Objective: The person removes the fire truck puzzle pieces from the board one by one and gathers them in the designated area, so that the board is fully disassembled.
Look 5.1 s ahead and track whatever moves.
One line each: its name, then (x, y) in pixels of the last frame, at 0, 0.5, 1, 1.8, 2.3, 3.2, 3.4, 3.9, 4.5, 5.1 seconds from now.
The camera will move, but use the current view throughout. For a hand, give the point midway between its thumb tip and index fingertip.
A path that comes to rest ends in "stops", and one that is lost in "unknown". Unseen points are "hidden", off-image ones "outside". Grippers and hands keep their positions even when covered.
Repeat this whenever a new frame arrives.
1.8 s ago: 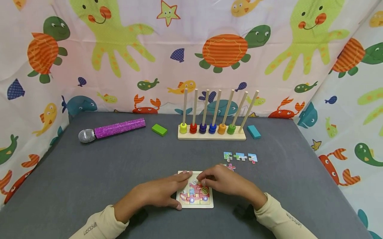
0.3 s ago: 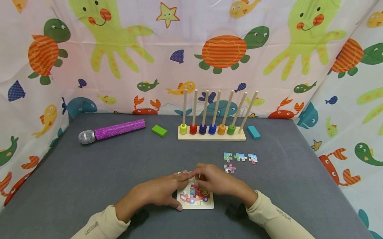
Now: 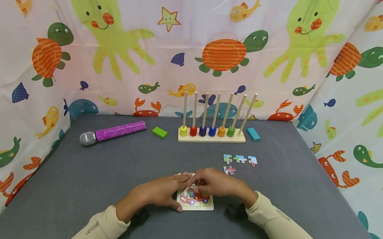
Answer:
red and blue truck window puzzle piece: (193, 190) (196, 187) (212, 178) (233, 172) (242, 170) (242, 171) (242, 171) hidden hidden (242, 170)
right hand: (193, 187) (195, 182) (210, 172) (233, 167) (242, 164) (244, 162) (242, 161) (232, 166) (218, 176) (210, 182)

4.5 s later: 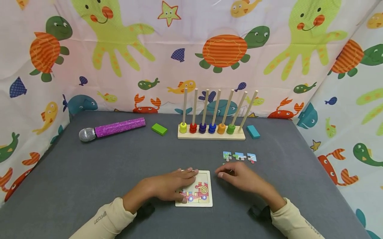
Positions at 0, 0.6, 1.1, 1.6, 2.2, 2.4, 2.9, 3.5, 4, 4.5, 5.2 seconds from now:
red puzzle piece with yellow hose reel: (202, 189) (202, 189) (202, 189) (203, 188) (203, 188) (203, 188) (203, 189) (202, 187) (201, 186) (213, 181) (234, 164)
right hand: (218, 173) (209, 179) (202, 181) (200, 182) (201, 185) (200, 191) (200, 185) (200, 185) (200, 183) (211, 178) (234, 161)

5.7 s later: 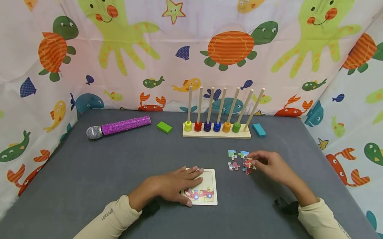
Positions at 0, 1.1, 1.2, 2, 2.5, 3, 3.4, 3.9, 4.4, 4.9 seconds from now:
square wooden puzzle board: (199, 187) (199, 187) (199, 187) (199, 186) (200, 176) stops
red puzzle piece with yellow hose reel: (250, 164) (259, 167) stops
truck front bumper puzzle piece: (189, 195) (189, 195) (189, 195) (189, 194) (191, 183) (190, 182) (192, 183) (192, 182) (195, 184) (201, 173)
truck front wheel puzzle piece: (197, 196) (197, 196) (197, 196) (198, 194) (199, 184) stops
truck rear wheel puzzle piece: (209, 196) (209, 196) (209, 196) (209, 194) (209, 183) hidden hidden hidden hidden (209, 183)
left hand: (199, 190) (199, 191) (198, 192) (190, 186) (192, 177) stops
right hand: (250, 159) (258, 165) (258, 164) (241, 165) (213, 175) (195, 178) (195, 175) (193, 177) (194, 183) (200, 169)

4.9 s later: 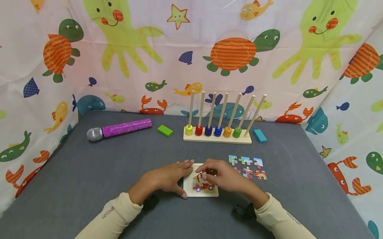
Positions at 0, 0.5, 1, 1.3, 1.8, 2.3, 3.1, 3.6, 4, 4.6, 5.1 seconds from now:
truck front bumper puzzle piece: (202, 178) (209, 180) (215, 182) (224, 183) (236, 180) (237, 184) stops
right hand: (200, 173) (209, 175) (216, 175) (223, 176) (235, 174) (236, 177) (235, 176) (235, 173) (218, 179) (206, 185) (204, 185)

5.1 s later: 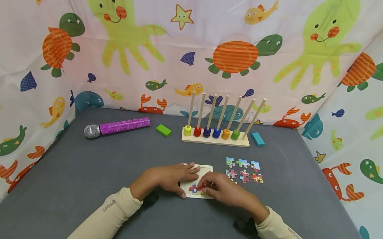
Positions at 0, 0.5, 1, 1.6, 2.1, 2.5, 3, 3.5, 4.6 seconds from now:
truck front wheel puzzle piece: (195, 190) (196, 190) (195, 191) (214, 185) (229, 183) (237, 183) (244, 184) (245, 186) hidden
right hand: (202, 187) (201, 187) (199, 187) (216, 180) (230, 179) (238, 178) (245, 180) (247, 181) (217, 184)

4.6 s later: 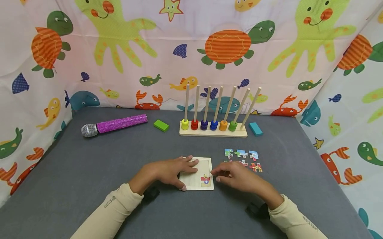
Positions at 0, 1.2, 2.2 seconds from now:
truck rear wheel puzzle piece: (206, 181) (203, 181) (230, 182)
right hand: (215, 176) (203, 176) (228, 176)

